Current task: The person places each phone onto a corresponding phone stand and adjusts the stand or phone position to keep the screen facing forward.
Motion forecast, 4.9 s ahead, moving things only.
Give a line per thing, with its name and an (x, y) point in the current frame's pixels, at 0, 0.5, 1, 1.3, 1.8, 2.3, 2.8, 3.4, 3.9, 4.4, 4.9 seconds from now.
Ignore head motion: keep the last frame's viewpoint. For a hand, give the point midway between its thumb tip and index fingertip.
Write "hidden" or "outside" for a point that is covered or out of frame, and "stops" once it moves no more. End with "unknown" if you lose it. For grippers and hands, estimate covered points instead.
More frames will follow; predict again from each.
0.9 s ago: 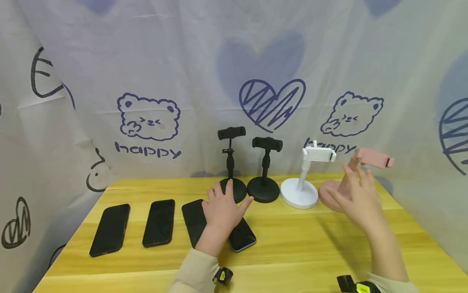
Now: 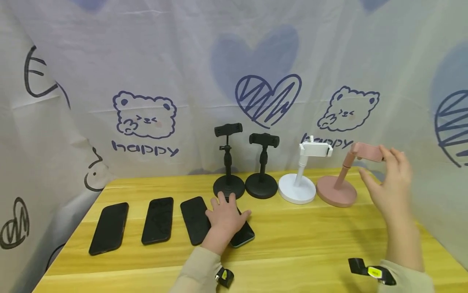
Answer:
black phone with teal edge: (240, 230) (240, 230) (240, 230) (240, 230) (240, 228) (239, 229) (237, 228) (236, 227) (237, 226) (243, 218) (242, 206)
left hand: (240, 200) (234, 201) (236, 204) (236, 204) (239, 204) (242, 205) (243, 207) (243, 206) (245, 207) (251, 201) (250, 189)
right hand: (363, 158) (374, 152) (373, 154) (371, 154) (371, 154) (371, 154) (371, 154) (371, 154) (373, 154) stops

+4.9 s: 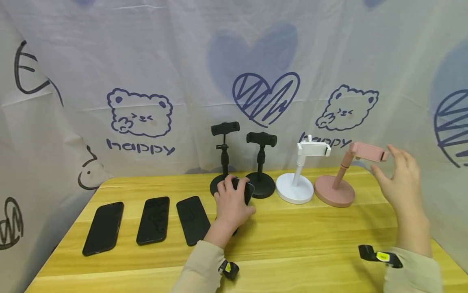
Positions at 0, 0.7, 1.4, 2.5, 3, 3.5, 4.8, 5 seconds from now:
black phone with teal edge: (238, 206) (237, 201) (241, 196) (266, 195) (281, 194) (299, 189) (307, 189) (313, 190)
left hand: (248, 189) (250, 190) (251, 186) (275, 189) (290, 187) (307, 183) (316, 182) (320, 183)
right hand: (374, 155) (378, 154) (372, 154) (370, 155) (369, 155) (368, 156) (364, 159) (364, 159)

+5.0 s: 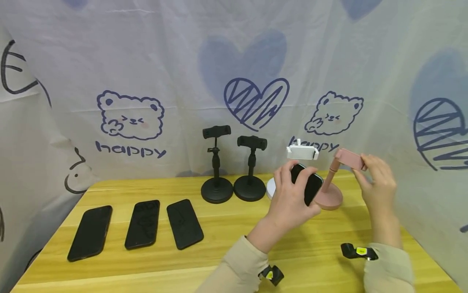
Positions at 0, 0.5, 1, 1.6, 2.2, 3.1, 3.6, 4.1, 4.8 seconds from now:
black phone with teal edge: (302, 191) (318, 182) (317, 178) (313, 176) (318, 173) (313, 172) (315, 172) (329, 167) (354, 158)
pink phone stand: (331, 175) (336, 167) (337, 165) (336, 174) (346, 180) (339, 180) (338, 180) (340, 177) (338, 191)
left hand: (309, 185) (325, 177) (325, 173) (322, 171) (328, 167) (321, 165) (323, 163) (335, 157) (362, 148)
right hand: (350, 162) (350, 161) (350, 159) (353, 161) (360, 165) (349, 163) (350, 163) (355, 163) (362, 165)

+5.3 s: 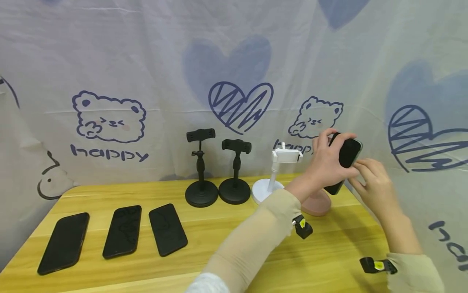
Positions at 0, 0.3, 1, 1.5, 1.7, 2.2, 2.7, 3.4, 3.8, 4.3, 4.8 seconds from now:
black phone with teal edge: (340, 163) (341, 161) (338, 159) (308, 139) (325, 140) (330, 153) (329, 161) (326, 163) (328, 165) (331, 163) (333, 163)
pink phone stand: (320, 195) (322, 195) (323, 194) (333, 183) (331, 183) (329, 187) (316, 193) (311, 196) (312, 196) (315, 197) (318, 198)
left hand: (347, 152) (348, 151) (345, 149) (315, 129) (331, 128) (336, 137) (337, 143) (337, 149) (338, 150) (340, 150) (341, 152)
right hand: (343, 169) (340, 168) (338, 169) (353, 170) (342, 169) (340, 169) (330, 168) (325, 171) (326, 173) (330, 174) (333, 175)

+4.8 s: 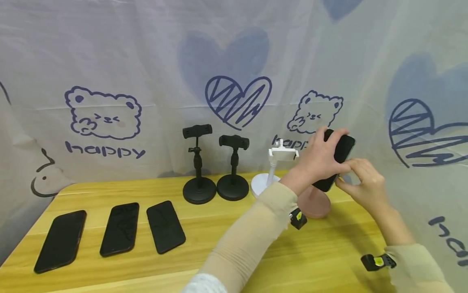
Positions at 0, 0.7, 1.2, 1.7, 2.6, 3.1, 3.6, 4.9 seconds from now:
pink phone stand: (317, 195) (319, 194) (319, 194) (315, 196) (315, 204) (325, 196) (318, 194) (297, 194)
left hand: (341, 148) (341, 146) (336, 151) (325, 161) (321, 167) (324, 174) (321, 184) (279, 187)
right hand: (332, 172) (335, 169) (337, 168) (335, 166) (333, 165) (337, 165) (337, 166) (343, 163)

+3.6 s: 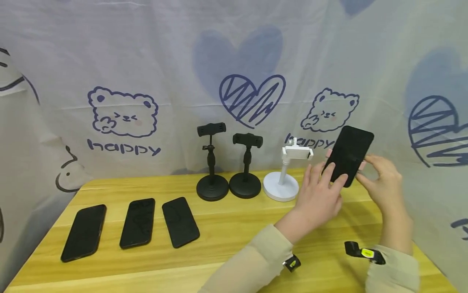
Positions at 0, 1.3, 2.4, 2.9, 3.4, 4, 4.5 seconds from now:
pink phone stand: (336, 191) (316, 191) stops
left hand: (336, 183) (293, 186) (240, 171) (209, 163) (196, 164) (190, 175) (189, 182)
right hand: (353, 165) (359, 162) (328, 159) (313, 161) (306, 163) (305, 161) (302, 160)

